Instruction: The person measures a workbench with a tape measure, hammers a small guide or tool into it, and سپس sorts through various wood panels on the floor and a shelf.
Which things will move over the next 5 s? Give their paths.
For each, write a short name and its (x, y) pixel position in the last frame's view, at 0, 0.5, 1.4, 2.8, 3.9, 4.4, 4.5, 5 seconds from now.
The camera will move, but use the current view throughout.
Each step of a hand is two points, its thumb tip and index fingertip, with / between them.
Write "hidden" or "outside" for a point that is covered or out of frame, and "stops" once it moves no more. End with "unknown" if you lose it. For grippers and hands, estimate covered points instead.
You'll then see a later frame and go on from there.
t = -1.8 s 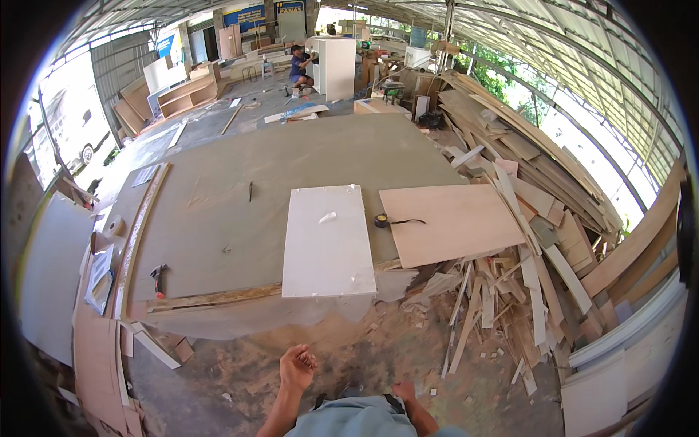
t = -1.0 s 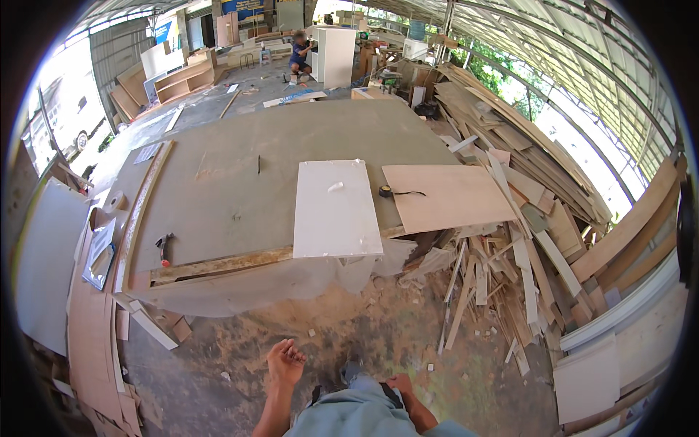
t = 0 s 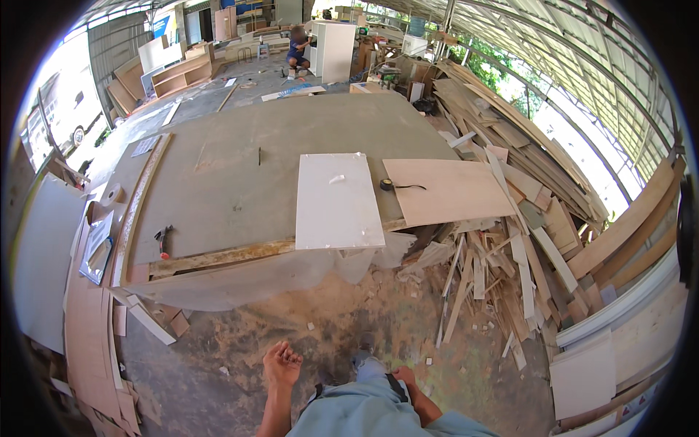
left hand: (278, 345)/(285, 345) (300, 305)/(306, 307) (315, 249)/(321, 251) (300, 232)/(301, 232) unknown
right hand: (387, 376)/(393, 375) (396, 356)/(400, 355) (409, 327)/(412, 329) (397, 285)/(400, 287) stops

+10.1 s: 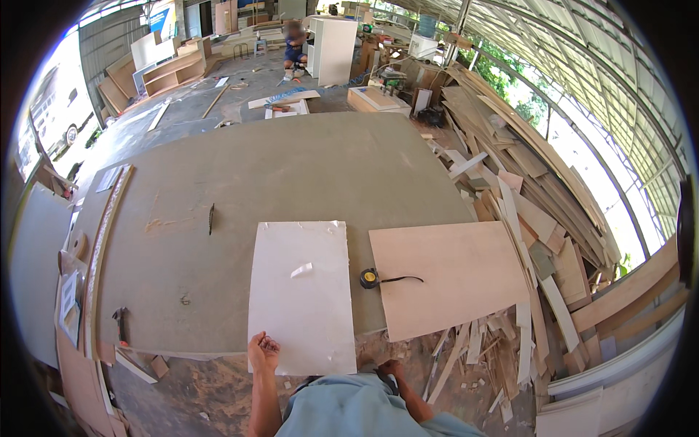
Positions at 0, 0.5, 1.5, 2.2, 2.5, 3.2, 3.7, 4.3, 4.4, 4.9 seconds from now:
white laminated panel: (300, 295) (300, 295) (300, 295) (294, 298) (281, 301) (352, 255) (523, 339) (559, 304) (558, 290) (525, 252)
thin plywood sheet: (451, 279) (451, 279) (445, 277) (443, 267) (445, 268) (449, 267) (449, 267) (428, 267) stops
left hand: (261, 334)/(263, 334) (258, 337)/(260, 339) (366, 336)/(362, 335) (287, 362)/(282, 372) (288, 373)/(266, 375) (276, 381)/(280, 361) (424, 342)/(420, 339) (358, 327)/(353, 328) (353, 328)/(348, 329) (352, 335)/(341, 332)
right hand: (378, 367)/(383, 366) (390, 364)/(392, 366) (486, 305)/(493, 314) (506, 283)/(503, 283) (505, 290)/(512, 293) (383, 398)/(380, 364) (505, 386)/(507, 377) (549, 315)/(549, 318) (548, 300)/(548, 302) (518, 263)/(516, 263)

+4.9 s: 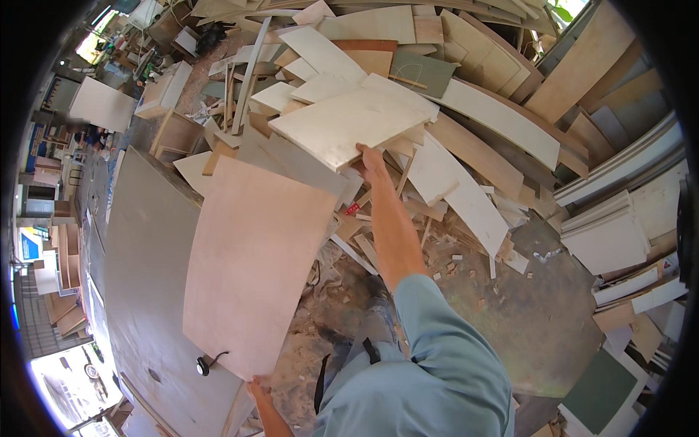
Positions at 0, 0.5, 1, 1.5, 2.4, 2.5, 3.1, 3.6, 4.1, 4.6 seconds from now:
white laminated panel: (352, 122) (380, 115) (380, 115) hidden hidden hidden hidden hidden hidden hidden
thin plywood sheet: (253, 264) (261, 260) (244, 271) (233, 300) stops
black and yellow tape measure: (203, 366) (203, 366) (203, 366) (203, 366) (195, 363) (188, 393) (190, 436) (176, 417) (163, 393) (156, 381)
left hand: (252, 375)/(249, 374) (259, 376)/(252, 375) (265, 361)/(260, 357) (302, 405)/(305, 401) outside outside (193, 428)/(192, 425) (180, 425)/(178, 424) (173, 414)/(169, 411) (169, 399)/(168, 398)
right hand: (357, 145)/(354, 145) (392, 246)/(397, 248) (367, 297)/(369, 298) (300, 370)/(301, 364) (190, 352)/(195, 344) (182, 379)/(187, 377) (196, 431)/(191, 427) (193, 397)/(188, 393) (180, 369)/(178, 365) (167, 364)/(165, 360)

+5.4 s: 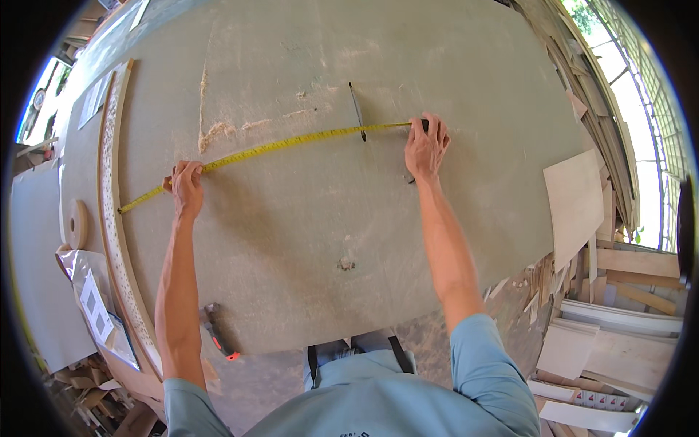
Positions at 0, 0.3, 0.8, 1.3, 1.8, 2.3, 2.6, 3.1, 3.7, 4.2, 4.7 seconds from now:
left hand: (197, 170)/(201, 168) (197, 173)/(199, 170) (144, 293)/(131, 296) (151, 322)/(147, 336) stops

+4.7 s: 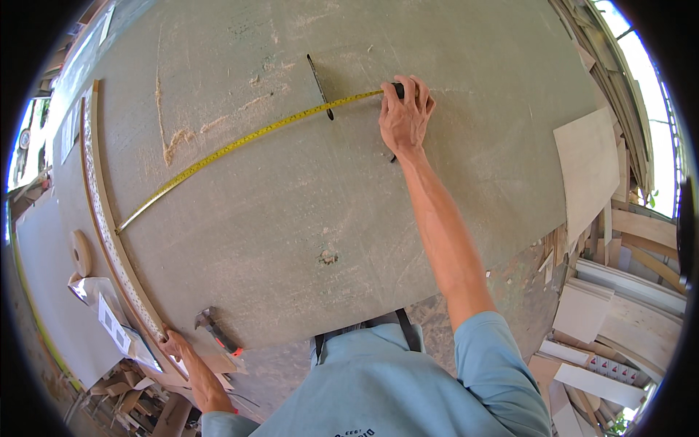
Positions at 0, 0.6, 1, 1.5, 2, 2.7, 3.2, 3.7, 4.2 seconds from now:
black and yellow tape measure: (398, 91) (398, 91) (400, 90) (399, 104) (441, 245) (376, 303) (356, 252) (330, 158) (395, 107)
long wooden guide plank with nail holes: (107, 229) (109, 229) (109, 227) (119, 231) (144, 231) (145, 241) (112, 240) stops
left hand: (163, 324)/(164, 337) (163, 323)/(165, 336) (164, 321)/(165, 333) (173, 321)/(167, 325) (200, 357)/(201, 353) (205, 363)/(202, 354) (185, 342)/(165, 336) (197, 219)/(200, 211) (176, 212)/(175, 202)
right hand: (389, 98)/(386, 88) (390, 100)/(387, 89) (391, 99)/(389, 89) (395, 109)/(396, 100) (426, 241)/(430, 235) (366, 301)/(371, 296) (348, 255)/(348, 246) (327, 167)/(327, 161) (392, 110)/(390, 98)

